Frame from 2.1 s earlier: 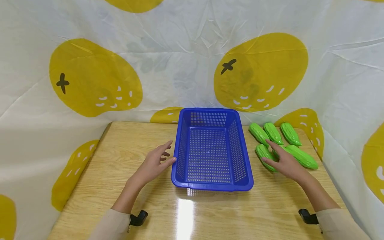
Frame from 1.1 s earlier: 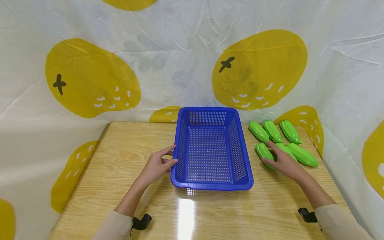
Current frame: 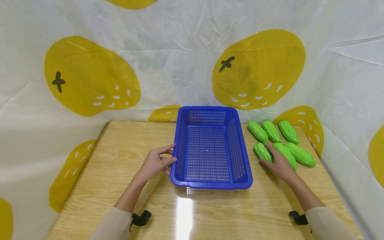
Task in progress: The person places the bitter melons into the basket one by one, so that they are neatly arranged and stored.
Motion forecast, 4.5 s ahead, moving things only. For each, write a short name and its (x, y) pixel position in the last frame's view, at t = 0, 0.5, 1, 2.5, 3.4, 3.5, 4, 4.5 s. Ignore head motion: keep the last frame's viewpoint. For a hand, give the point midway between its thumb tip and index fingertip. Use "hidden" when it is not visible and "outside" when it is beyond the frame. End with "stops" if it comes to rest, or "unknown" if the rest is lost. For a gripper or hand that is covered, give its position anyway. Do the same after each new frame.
green bitter melon: (263, 153) (264, 152) (264, 148) (247, 130) (225, 136) (222, 137) (210, 145) (205, 155)
right hand: (266, 151) (267, 149) (266, 146) (248, 128) (225, 134) (222, 136) (209, 146) (205, 155)

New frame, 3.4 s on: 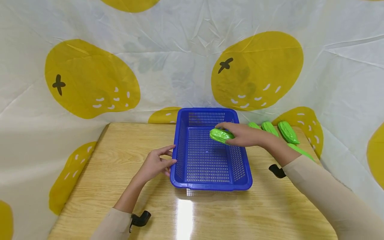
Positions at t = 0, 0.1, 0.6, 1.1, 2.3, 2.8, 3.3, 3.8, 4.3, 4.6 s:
green bitter melon: (224, 137) (221, 138) (209, 146) (205, 156) (199, 173) (199, 177) stops
right hand: (224, 135) (222, 137) (208, 147) (204, 156) (198, 175) (199, 178) (199, 179) (198, 173) (203, 160) (209, 154)

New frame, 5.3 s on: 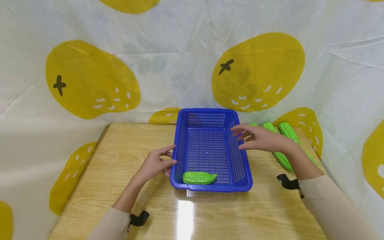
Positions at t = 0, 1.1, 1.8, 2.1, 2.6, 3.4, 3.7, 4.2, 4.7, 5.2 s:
green bitter melon: (283, 160) (283, 160) (283, 160) (282, 158) (281, 160) (277, 158) (277, 158) (279, 158) (275, 151) (270, 145)
right hand: (239, 139) (288, 142) (287, 150) (285, 151) (285, 154) (279, 156) (279, 156) (281, 155) (278, 147) (274, 141)

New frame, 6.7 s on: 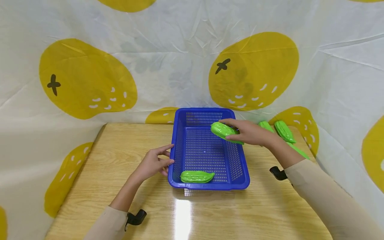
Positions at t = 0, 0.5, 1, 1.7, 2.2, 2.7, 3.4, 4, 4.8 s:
green bitter melon: (227, 133) (214, 136) (205, 142) (200, 152) (197, 157) (197, 162) stops
right hand: (226, 130) (212, 135) (204, 141) (199, 153) (197, 158) (196, 163) (196, 165) (195, 164) (195, 160)

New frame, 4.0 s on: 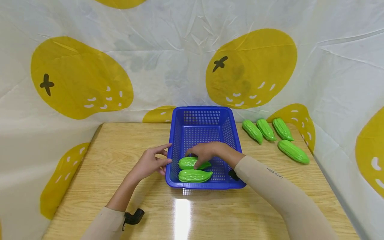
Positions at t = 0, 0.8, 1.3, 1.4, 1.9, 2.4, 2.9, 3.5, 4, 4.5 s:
right hand: (193, 164) (193, 159) (198, 144) (201, 142) (222, 131) (252, 127) (276, 133) (296, 140) (297, 147) (295, 149)

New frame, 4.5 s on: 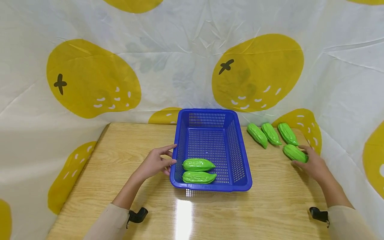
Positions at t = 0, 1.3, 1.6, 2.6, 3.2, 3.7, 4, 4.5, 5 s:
green bitter melon: (296, 154) (292, 147) (284, 140) (262, 125) (242, 121) (226, 121) (217, 124) (207, 132) (201, 142)
right hand: (301, 154) (296, 147) (289, 141) (266, 125) (246, 121) (231, 122) (222, 123) (210, 131) (204, 141)

